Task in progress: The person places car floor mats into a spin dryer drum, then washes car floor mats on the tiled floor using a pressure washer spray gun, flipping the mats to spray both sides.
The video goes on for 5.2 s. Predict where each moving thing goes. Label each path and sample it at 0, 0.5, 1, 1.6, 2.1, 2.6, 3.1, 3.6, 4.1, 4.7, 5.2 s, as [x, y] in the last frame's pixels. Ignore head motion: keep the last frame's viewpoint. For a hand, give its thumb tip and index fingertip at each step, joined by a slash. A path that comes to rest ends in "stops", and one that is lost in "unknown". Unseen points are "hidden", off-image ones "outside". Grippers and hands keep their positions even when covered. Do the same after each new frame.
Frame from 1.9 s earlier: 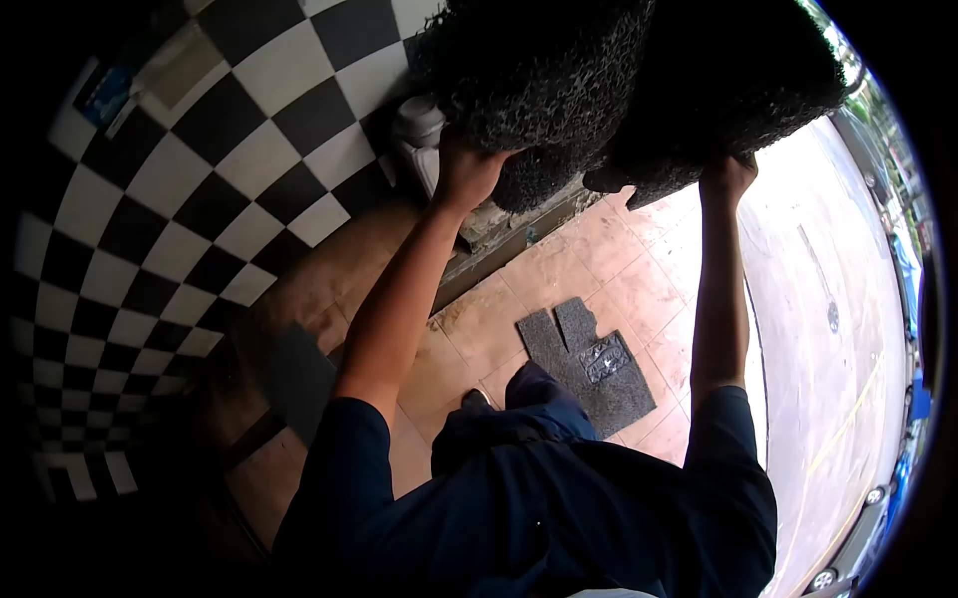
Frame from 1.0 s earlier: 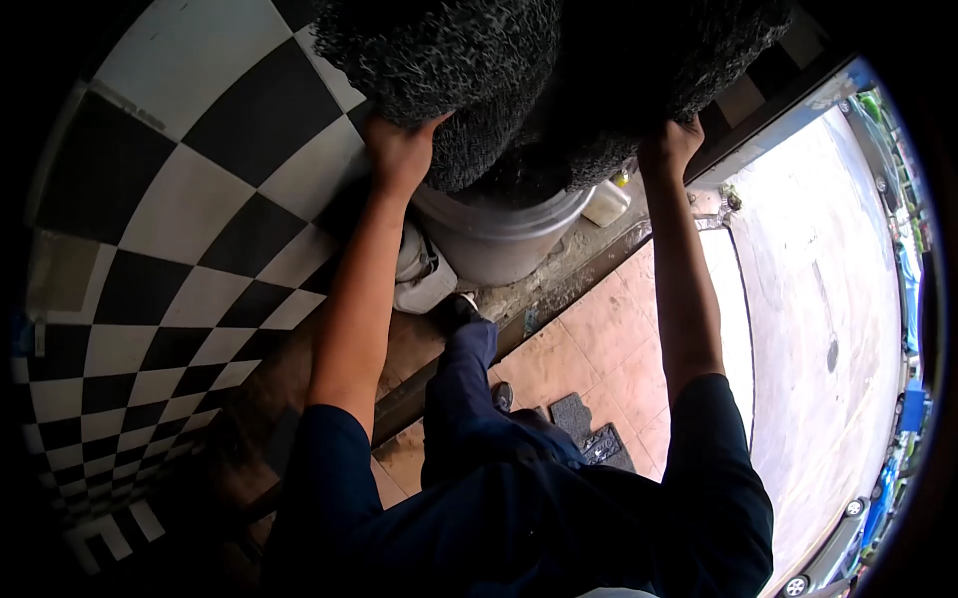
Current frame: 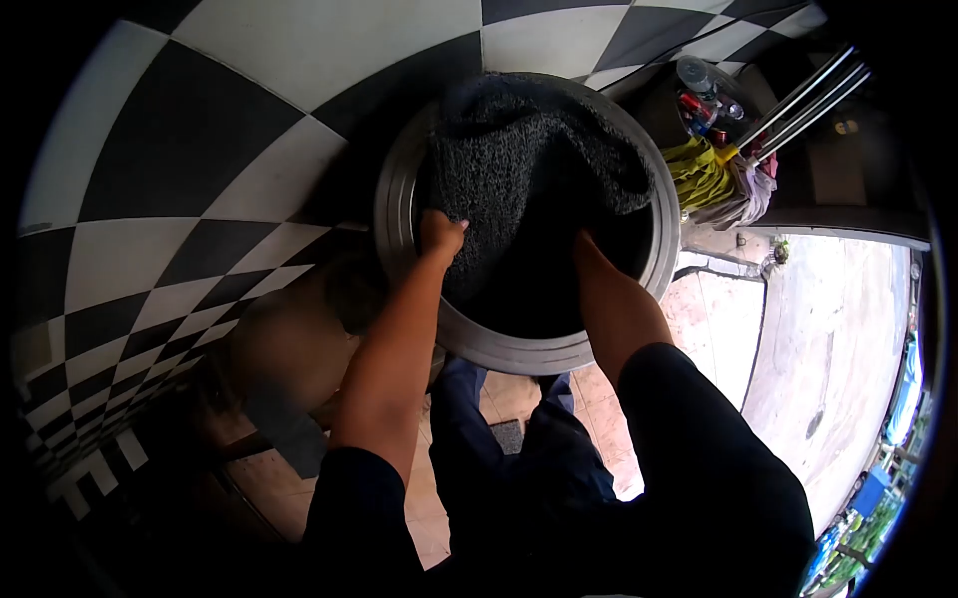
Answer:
dark coil car floor mat: [524, 179] [507, 193] [508, 196] [511, 190] [508, 192] [496, 234] [499, 229] [509, 227] [505, 221] [485, 212] [508, 220]
left hand: [466, 217]/[438, 212] [467, 213]/[440, 205] [465, 202]/[442, 193] [472, 203]/[446, 197] [524, 200]/[514, 188] [463, 269]/[454, 261] [458, 269]/[449, 261] [461, 270]/[450, 263] [461, 267]/[451, 264] [461, 265]/[451, 262] [469, 274]/[455, 263]
right hand: [578, 205]/[564, 215] [571, 224]/[571, 229] [539, 260]/[532, 268] [539, 273]/[546, 288] [521, 203]/[531, 187] [498, 197]/[505, 192] [479, 254]/[477, 253] [444, 237]/[439, 227] [443, 237]/[442, 234] [465, 271]/[463, 269] [450, 222]/[449, 219]

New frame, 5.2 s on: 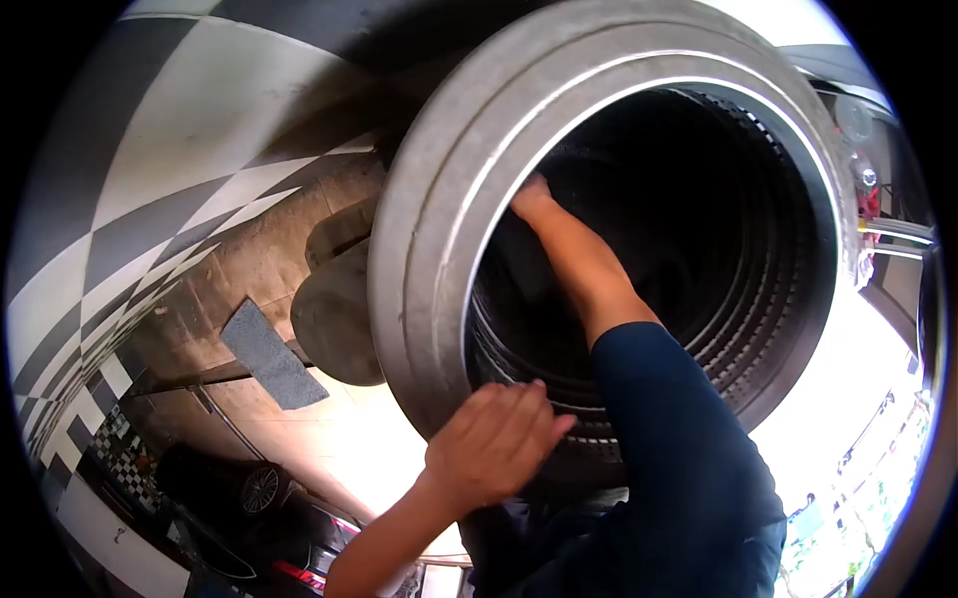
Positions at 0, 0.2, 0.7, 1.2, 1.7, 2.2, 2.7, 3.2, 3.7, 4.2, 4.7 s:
dark coil car floor mat: [584, 202] [573, 209] [565, 219] [567, 218] [564, 221] [569, 217] [573, 227] [573, 221] [556, 230] [569, 234] [562, 223]
right hand: [500, 185]/[498, 177] [506, 246]/[509, 213] [555, 230]/[549, 203] [568, 302]/[559, 265] [553, 297]/[528, 281] [548, 286]/[529, 284] [575, 291]/[549, 284] [570, 308]/[549, 290] [534, 197]/[547, 159] [561, 238]/[542, 169] [647, 205]/[626, 170]

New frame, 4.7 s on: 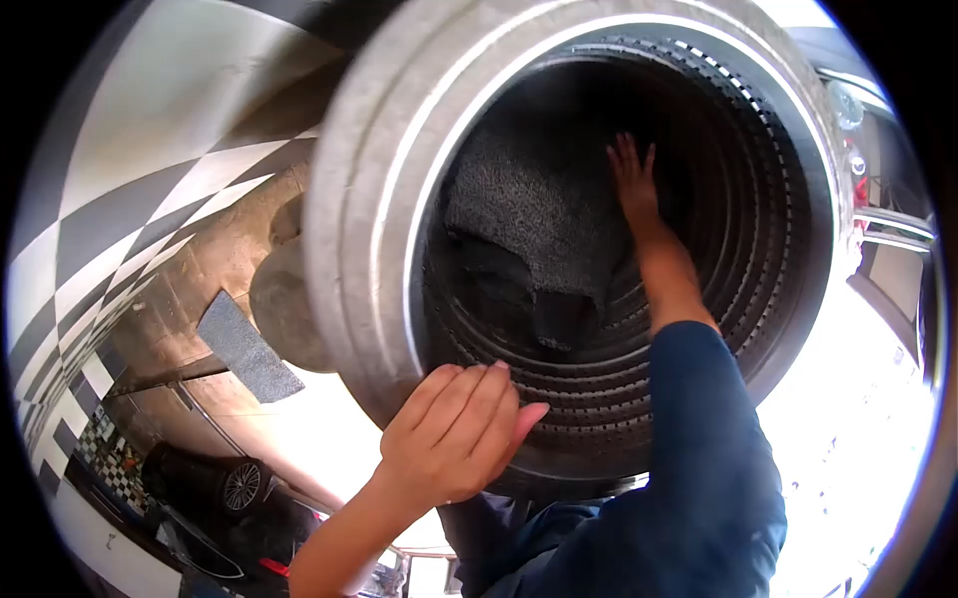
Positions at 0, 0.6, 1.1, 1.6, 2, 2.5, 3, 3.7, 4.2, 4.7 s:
gray car floor mat with heel pad: hidden hidden [499, 409] [499, 409] [499, 409] [499, 409] [499, 409] [499, 409] [513, 410] [436, 502]
maroon pressure washer spray gun: hidden hidden hidden [470, 526] [470, 526] [470, 526] [470, 526] [470, 526] [470, 526] [472, 578]
black pressure washer hose: hidden hidden [535, 488] [535, 488] [535, 488] [535, 488] [535, 488] [535, 488] [520, 482] [516, 556]
left hand: [532, 412]/[507, 394] [531, 414]/[510, 398] [504, 521]/[470, 492] [512, 519]/[509, 518] [632, 533]/[642, 528] [635, 550]/[640, 544] [584, 559]/[586, 556] [506, 492]/[507, 490] [493, 482]/[495, 481] [509, 570]/[511, 569]
right hand: [629, 184]/[607, 148] [577, 285]/[527, 239] [559, 231]/[540, 221] [503, 567]/[462, 550] [528, 585]/[507, 582] [539, 554]/[529, 553] [506, 517]/[501, 514] [536, 465]/[537, 462] [543, 458]/[546, 459] [445, 555]/[443, 549]

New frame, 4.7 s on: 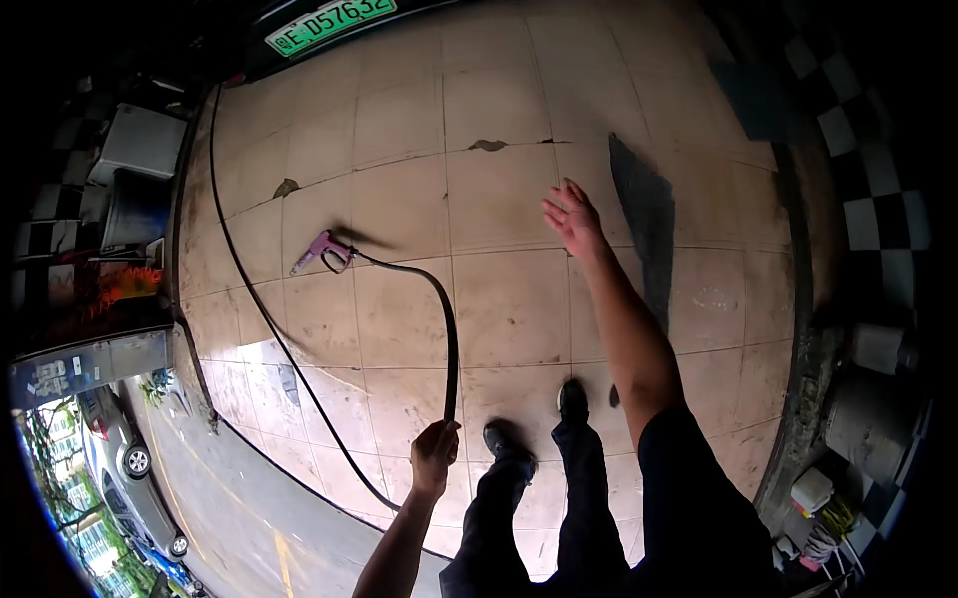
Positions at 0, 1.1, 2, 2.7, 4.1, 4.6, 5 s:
gray car floor mat with heel pad: [645, 224] [569, 210] stops
maroon pressure washer spray gun: [325, 250] [433, 479] [350, 523] outside outside outside [581, 582]
black pressure washer hose: [448, 419] outside outside outside outside outside outside
left hand: [452, 425]/[458, 433] [335, 459]/[353, 445] [384, 581]/[387, 580] outside outside outside outside/[581, 584]
right hand: [565, 190]/[561, 185] outside [621, 428]/[621, 436] [620, 349]/[620, 354] [586, 444]/[592, 424] outside outside/[575, 578]

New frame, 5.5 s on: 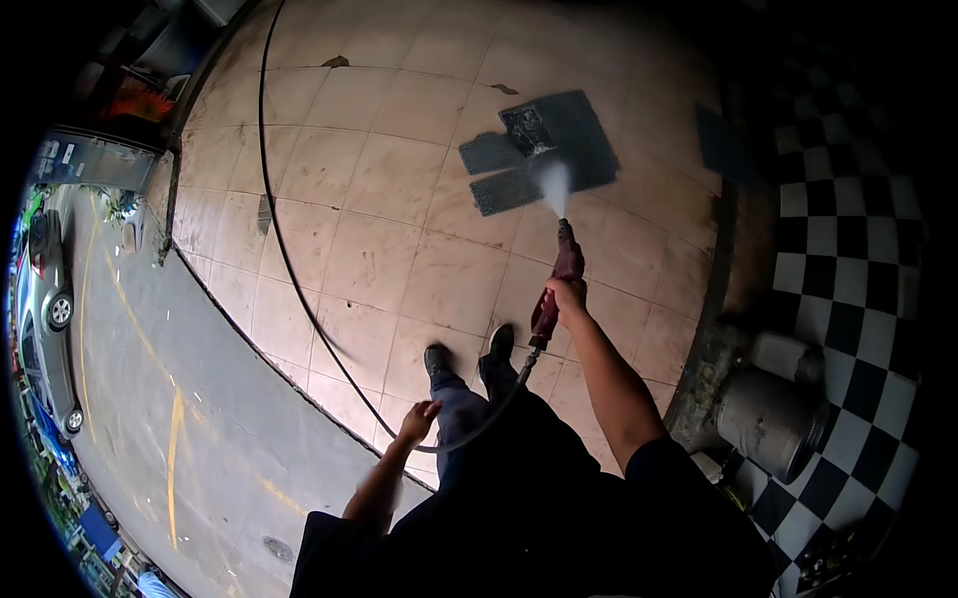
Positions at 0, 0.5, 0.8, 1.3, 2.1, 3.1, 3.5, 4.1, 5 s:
maroon pressure washer spray gun: [563, 274] [559, 255] [564, 253] [579, 239] [687, 225] [673, 170] [677, 163] [678, 163] [640, 205]
black pressure washer hose: [419, 448] [412, 421] [406, 416] [451, 413] [534, 354] [514, 317] [543, 303] [537, 309] [476, 366]
left hand: [439, 404]/[436, 406] [428, 457]/[426, 430] [416, 446]/[412, 419] [455, 418]/[443, 423] [551, 360]/[545, 364] [612, 257]/[591, 258] [824, 121]/[866, 128] [747, 149]/[738, 131] [505, 371]/[500, 372]
right hand: [546, 282]/[550, 283] [547, 264]/[551, 267] [555, 268]/[561, 272] [573, 252]/[577, 255] [680, 234]/[683, 237] [669, 181]/[672, 186] [674, 174]/[678, 179] [674, 175]/[677, 179] [639, 222]/[646, 227]

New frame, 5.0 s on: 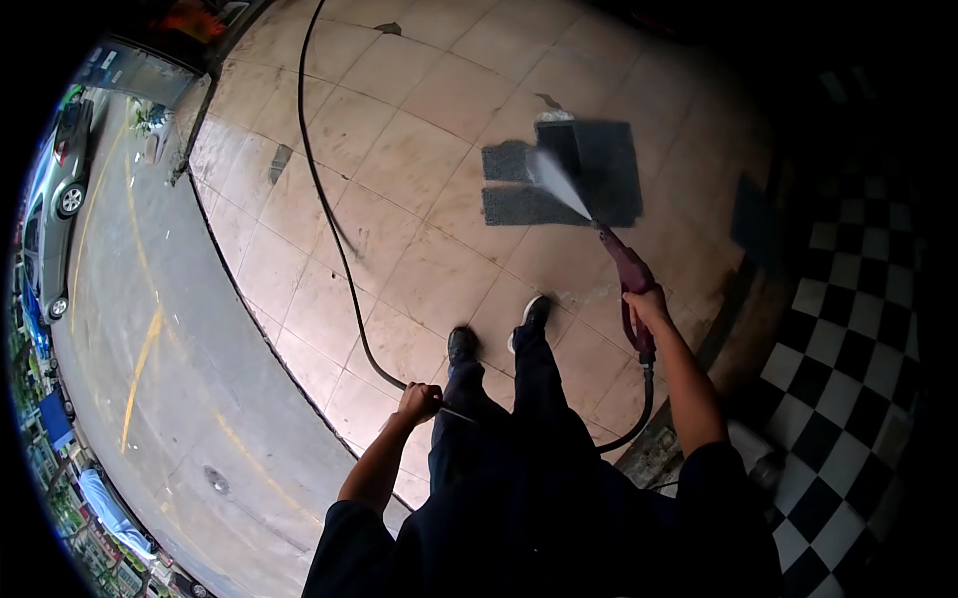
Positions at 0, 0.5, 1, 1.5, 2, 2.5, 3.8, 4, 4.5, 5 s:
maroon pressure washer spray gun: [633, 278] [596, 303] [604, 319] [593, 319] [653, 305] [627, 271] [605, 274] [559, 279] [636, 284] [648, 276]
black pressure washer hose: [412, 392] [381, 399] [396, 394] [393, 396] [415, 382] [448, 361] [435, 373] [426, 384] [439, 369] [454, 362]
left hand: [443, 400]/[438, 400] [409, 409]/[408, 409] [416, 406]/[416, 406] [414, 408]/[414, 409] [435, 393]/[435, 392] [457, 377]/[454, 374] [448, 383]/[447, 380] [432, 394]/[431, 391] [448, 379]/[447, 376] [460, 373]/[457, 369]
right hand: [626, 295]/[632, 303] [587, 316]/[592, 318] [597, 331]/[601, 327] [585, 329]/[588, 322] [642, 313]/[643, 319] [621, 275]/[624, 270] [595, 284]/[599, 285] [552, 288]/[556, 277] [626, 291]/[628, 295] [637, 283]/[640, 282]

